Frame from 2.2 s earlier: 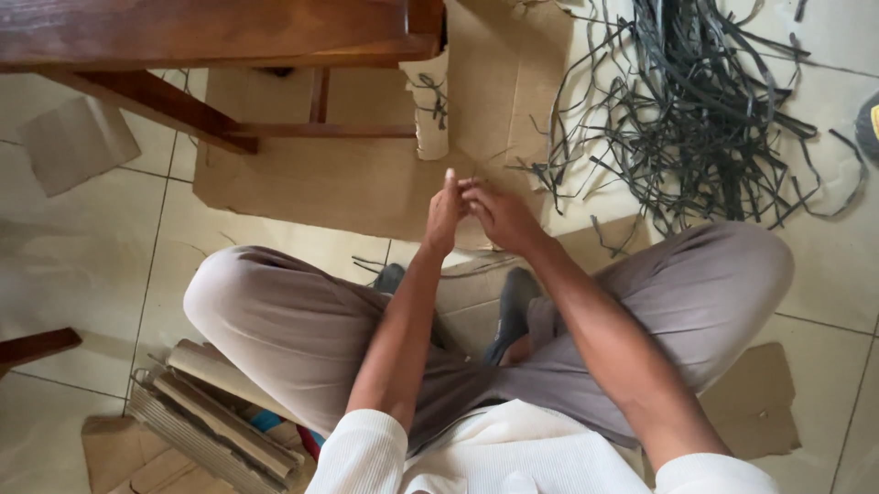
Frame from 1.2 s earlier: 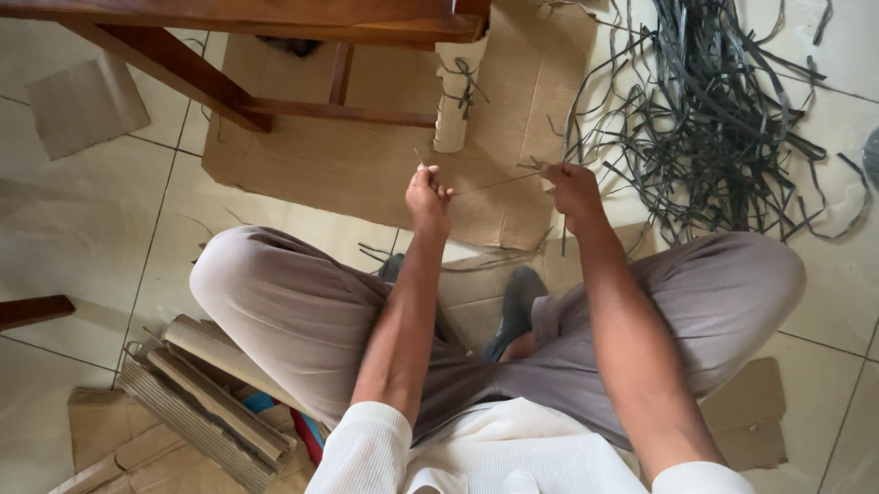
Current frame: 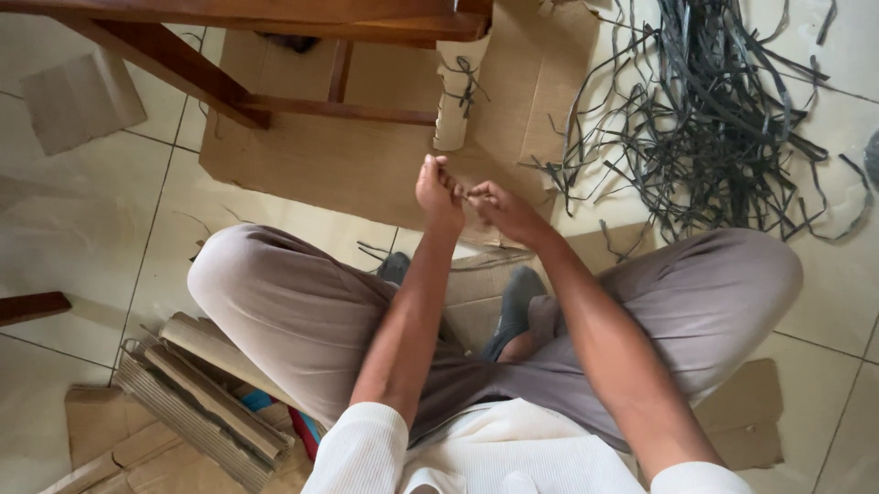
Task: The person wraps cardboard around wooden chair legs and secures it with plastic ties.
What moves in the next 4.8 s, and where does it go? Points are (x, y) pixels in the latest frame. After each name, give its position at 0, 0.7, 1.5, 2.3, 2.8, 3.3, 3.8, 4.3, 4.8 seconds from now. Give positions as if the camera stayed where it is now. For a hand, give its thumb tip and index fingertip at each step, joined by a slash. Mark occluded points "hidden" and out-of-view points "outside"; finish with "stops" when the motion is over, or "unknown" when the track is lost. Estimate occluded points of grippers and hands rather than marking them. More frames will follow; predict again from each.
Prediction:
thin dark plastic tie strip: (466, 196) (468, 156) (471, 106) (465, 139) (472, 143) (468, 136) (465, 137) (458, 138) (455, 123)
left hand: (429, 158)/(443, 163) (400, 71)/(408, 68) (432, 112)/(434, 115) (458, 144)/(452, 143) (487, 170)/(484, 163) (472, 158)/(473, 143) (457, 154)/(459, 159) (454, 153)/(453, 159) (458, 143)/(458, 132)
right hand: (475, 199)/(472, 195) (540, 61)/(542, 69) (505, 95)/(507, 105) (476, 141)/(480, 148) (477, 135)/(478, 142) (476, 136)/(477, 144) (475, 136)/(486, 140) (472, 145)/(466, 134) (466, 137)/(467, 134)

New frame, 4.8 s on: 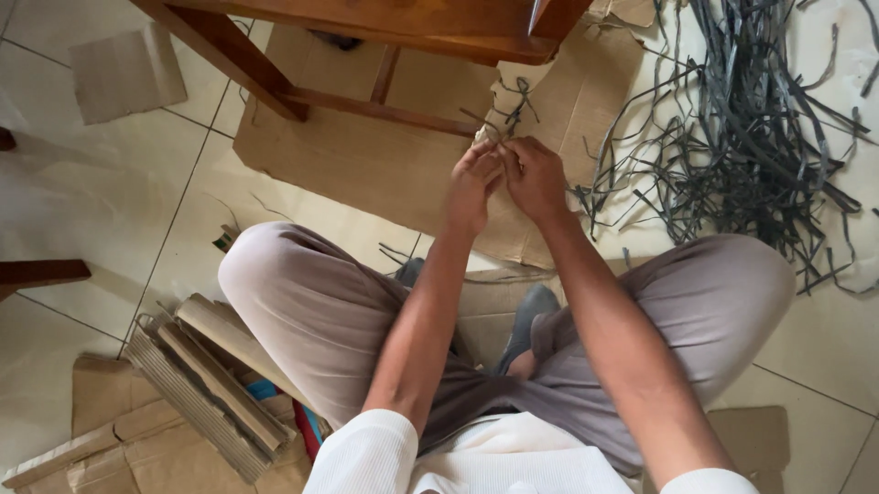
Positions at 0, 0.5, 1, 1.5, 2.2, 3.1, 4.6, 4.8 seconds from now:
left hand: (492, 153)/(493, 142) (494, 158)/(499, 139) (478, 153)/(477, 148) (475, 160)/(477, 154) (484, 145)/(488, 147) (467, 136)/(466, 143) (492, 138)/(495, 140) (493, 137)/(495, 142)
right hand: (503, 149)/(504, 146) (504, 151)/(503, 147) (518, 146)/(518, 137) (528, 129)/(526, 124) (518, 141)/(517, 131) (519, 146)/(518, 143) (502, 153)/(503, 147) (502, 153)/(501, 147)

